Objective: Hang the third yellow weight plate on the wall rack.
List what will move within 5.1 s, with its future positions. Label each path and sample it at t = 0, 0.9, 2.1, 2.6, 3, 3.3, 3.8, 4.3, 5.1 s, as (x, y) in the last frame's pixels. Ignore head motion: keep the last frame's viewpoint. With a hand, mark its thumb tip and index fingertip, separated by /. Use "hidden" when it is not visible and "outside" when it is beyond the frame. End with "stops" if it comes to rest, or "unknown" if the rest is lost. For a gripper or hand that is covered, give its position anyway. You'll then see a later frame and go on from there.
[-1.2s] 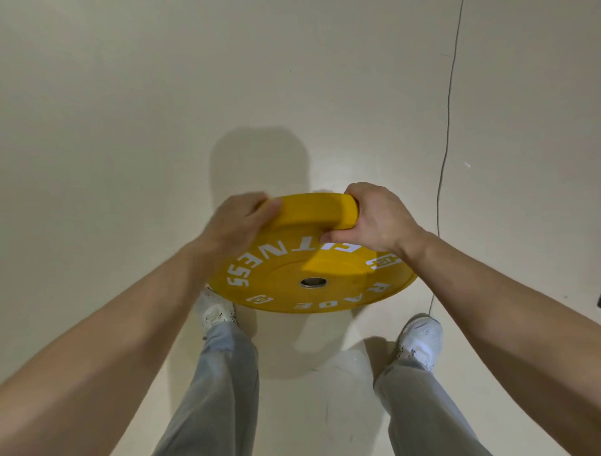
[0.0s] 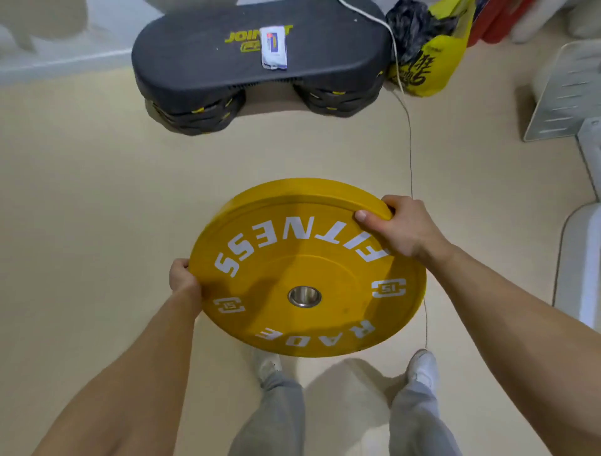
yellow 15 kg weight plate: (306, 271) outside outside outside outside outside outside outside outside
left hand: (189, 263)/(192, 269) outside outside outside outside outside outside outside outside
right hand: (355, 209)/(373, 223) outside outside outside outside outside outside outside outside

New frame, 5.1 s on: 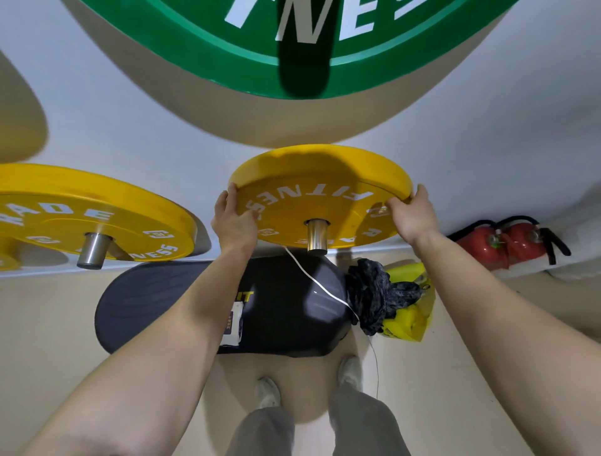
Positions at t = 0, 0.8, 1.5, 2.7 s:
left hand: (247, 211)/(231, 184) (223, 199)/(249, 219) (234, 190)/(267, 197) (240, 210)/(256, 220)
right hand: (387, 198)/(405, 193) (408, 177)/(405, 196) (406, 198)/(380, 211) (386, 210)/(373, 216)

